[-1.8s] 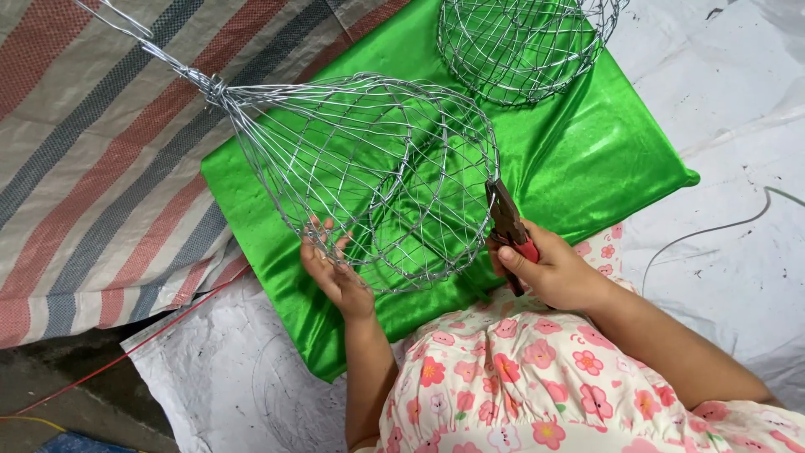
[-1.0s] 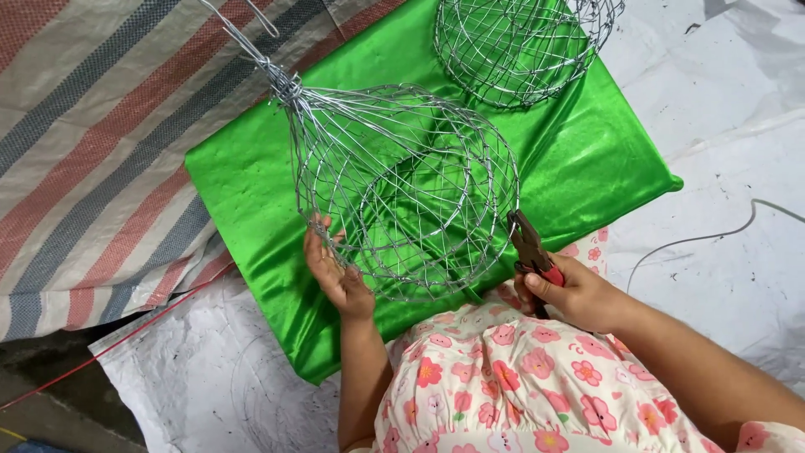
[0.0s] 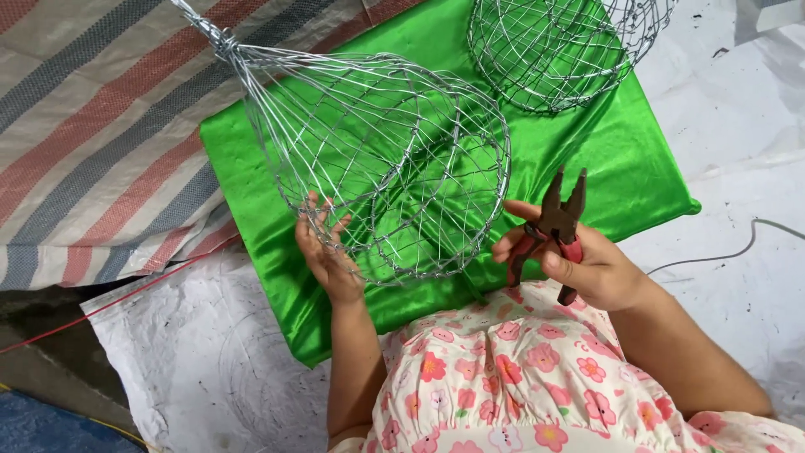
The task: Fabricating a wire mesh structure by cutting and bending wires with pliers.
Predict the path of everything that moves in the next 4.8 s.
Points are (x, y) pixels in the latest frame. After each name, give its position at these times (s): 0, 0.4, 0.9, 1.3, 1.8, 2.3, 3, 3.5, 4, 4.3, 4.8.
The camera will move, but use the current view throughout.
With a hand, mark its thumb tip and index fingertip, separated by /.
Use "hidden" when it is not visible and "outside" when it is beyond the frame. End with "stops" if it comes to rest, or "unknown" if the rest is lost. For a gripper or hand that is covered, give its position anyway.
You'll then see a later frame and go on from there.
teardrop wire mesh basket with hook: (384, 164) (392, 144) (374, 140) (380, 137) (382, 141) (376, 141) (353, 150) (357, 153) (373, 156) (376, 159) (350, 159)
red and black pliers: (553, 229) (542, 226) (534, 201) (540, 213) (537, 239) (488, 244) (464, 246) (459, 249) (465, 250) (475, 254) (469, 241)
left hand: (327, 240)/(304, 204) (333, 225)/(307, 197) (405, 262)/(333, 225) (414, 250)/(379, 235) (412, 246)/(379, 251) (395, 251)/(372, 257) (367, 265)/(349, 262) (368, 269)/(351, 263) (368, 269)/(352, 268) (373, 283)/(350, 281) (388, 257)/(357, 272)
right hand: (541, 262)/(513, 207) (525, 250)/(510, 189) (515, 229)/(500, 168) (518, 243)/(502, 181) (514, 268)/(502, 222) (479, 257)/(473, 213) (457, 242)/(448, 208) (457, 239)/(443, 209) (461, 243)/(439, 219) (461, 249)/(447, 227) (461, 261)/(457, 223)

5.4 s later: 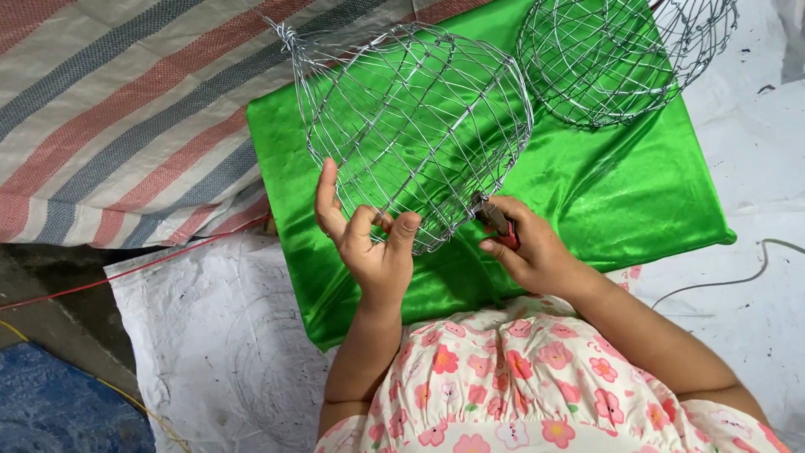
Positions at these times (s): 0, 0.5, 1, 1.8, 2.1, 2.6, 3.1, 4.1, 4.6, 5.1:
teardrop wire mesh basket with hook: (413, 132) (415, 134) (411, 131) (388, 124) (378, 121) (417, 126) (418, 136) (415, 139) stops
red and black pliers: (499, 224) (495, 226) (500, 215) (515, 233) (511, 218) (506, 222) (516, 223) stops
left hand: (420, 213)/(392, 232) (418, 217)/(389, 237) (447, 222)/(399, 224) (361, 184)/(352, 202) (257, 202)/(268, 160) (295, 201)/(305, 159) (297, 214)/(309, 165) (295, 216)/(313, 178) (287, 223)/(319, 212) (282, 226)/(314, 222)
right hand: (479, 244)/(483, 205) (474, 245)/(477, 213) (478, 238)/(480, 217) (508, 260)/(507, 221) (523, 241)/(517, 202) (517, 234)/(515, 205) (553, 191)/(569, 168) (539, 189)/(537, 159) (531, 204)/(536, 166) (541, 212)/(540, 176)

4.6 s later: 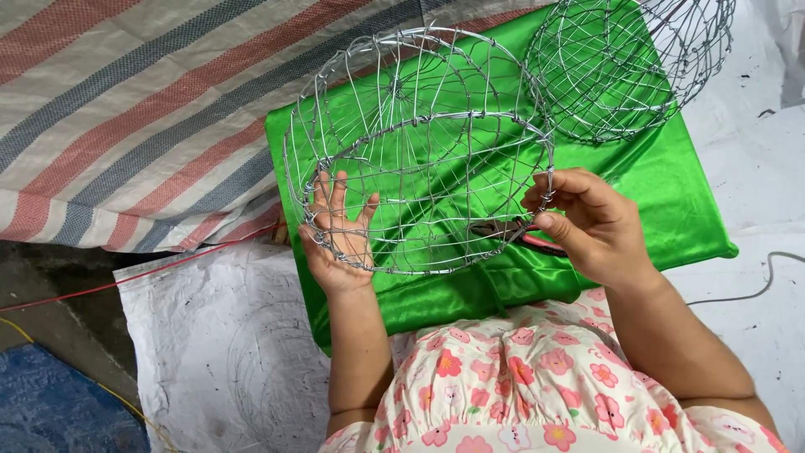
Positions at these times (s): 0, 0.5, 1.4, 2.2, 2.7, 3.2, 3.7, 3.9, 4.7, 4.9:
teardrop wire mesh basket with hook: (421, 151) (421, 151) (425, 155) (426, 159) (437, 165) (452, 176) (448, 154) (432, 148) (402, 142) (403, 141)
left hand: (298, 228)/(330, 219) (294, 231)/(325, 228) (301, 235)/(327, 232) (319, 254)/(329, 247) (330, 290)/(326, 267) (361, 341)/(322, 301) (313, 272)/(293, 224) (314, 291)/(323, 251) (280, 240)/(318, 249) (283, 237)/(320, 246)
right hand: (537, 214)/(541, 178) (546, 222)/(546, 187) (562, 214)/(564, 188) (563, 229)/(593, 187) (580, 212)/(615, 169) (593, 200)/(636, 147) (583, 198)/(578, 188) (547, 236)/(568, 206) (483, 268)/(532, 203) (481, 269)/(531, 211)

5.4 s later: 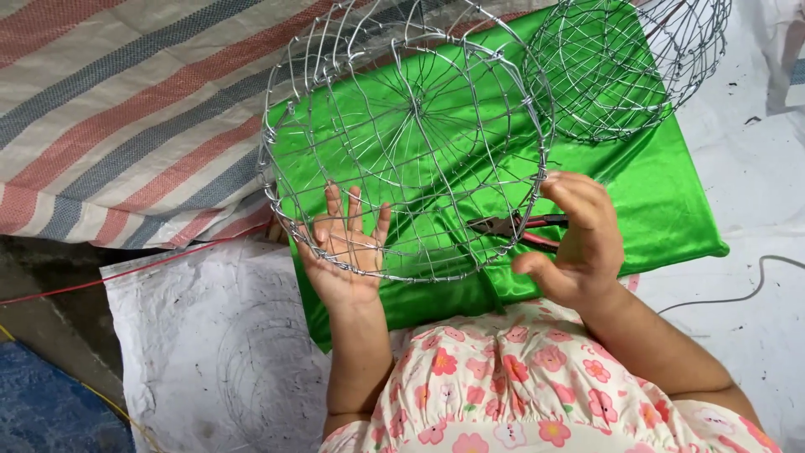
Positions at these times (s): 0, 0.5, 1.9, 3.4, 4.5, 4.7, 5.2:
teardrop wire mesh basket with hook: (406, 136) (415, 138) (469, 160) (445, 180) (404, 151) stops
left hand: (292, 226)/(323, 243) (313, 240)/(325, 248) (318, 236)/(339, 238) (359, 247)/(340, 196) (340, 217)/(310, 157) (358, 206)/(326, 144) (362, 176)/(330, 135)
right hand: (507, 265)/(553, 185) (561, 210)/(580, 183) (661, 202)/(634, 121) (570, 202)/(557, 151) (462, 86)/(449, 44) (426, 86)/(402, 52) (414, 143)/(394, 61)

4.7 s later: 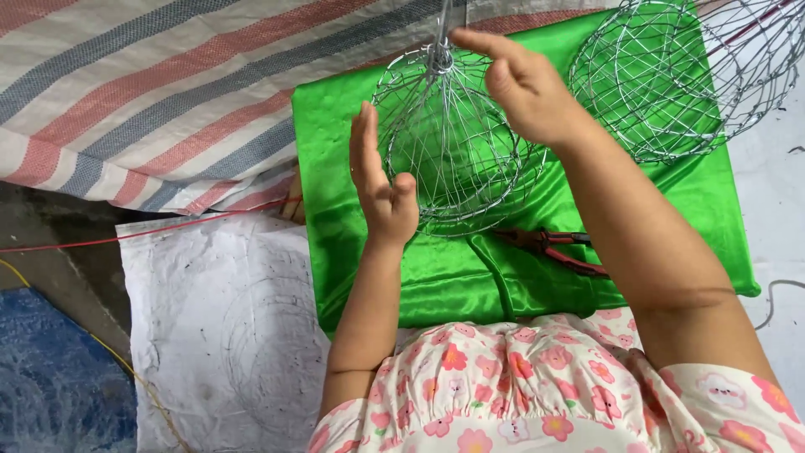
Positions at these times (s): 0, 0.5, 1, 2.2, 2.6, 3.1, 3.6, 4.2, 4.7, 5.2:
teardrop wire mesh basket with hook: (455, 138) (453, 135) (448, 139) (444, 141) (445, 146) (455, 139) (454, 135) (452, 135) (450, 122) (456, 116)
left hand: (403, 181)/(375, 116) (411, 151)/(380, 108) (441, 204)/(385, 93) (368, 76)/(402, 36) (383, 93)/(420, 53) (383, 173)/(376, 96) (381, 160)/(374, 93) (395, 180)/(369, 111) (365, 182)/(356, 138) (396, 171)/(360, 135)
right hand: (489, 67)/(465, 31) (467, 124)/(455, 40) (461, 213)/(496, 71) (468, 183)/(516, 68) (460, 188)/(512, 77) (529, 61)/(490, 31) (508, 75)/(474, 36) (536, 98)/(517, 52) (543, 155)/(548, 107) (533, 149)/(558, 109)

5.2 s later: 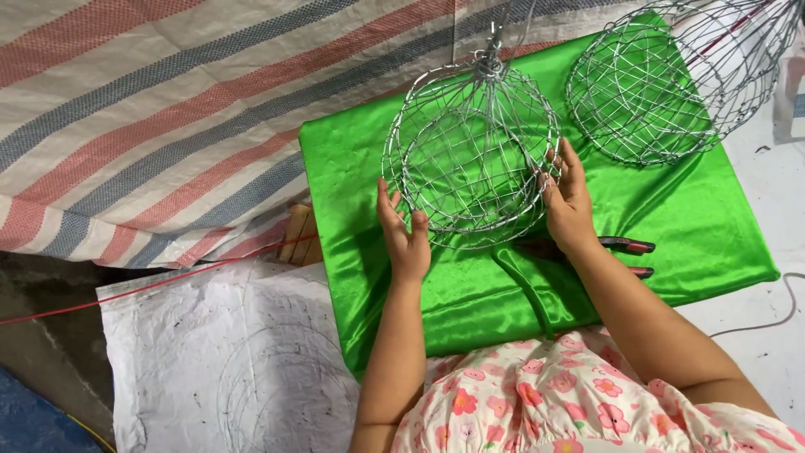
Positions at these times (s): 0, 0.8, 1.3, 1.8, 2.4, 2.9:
teardrop wire mesh basket with hook: (472, 154) (472, 150) (475, 146) (482, 138) (521, 146) (515, 166)
left hand: (422, 210)/(381, 179) (418, 206)/(378, 175) (410, 205)/(380, 176) (412, 217)/(389, 171) (461, 235)/(413, 184) (466, 265)/(440, 219)
right hand: (545, 177)/(565, 139) (540, 174)/(561, 137) (538, 171)/(562, 137) (549, 168)/(570, 130) (585, 159)/(554, 148) (592, 152)/(543, 157)

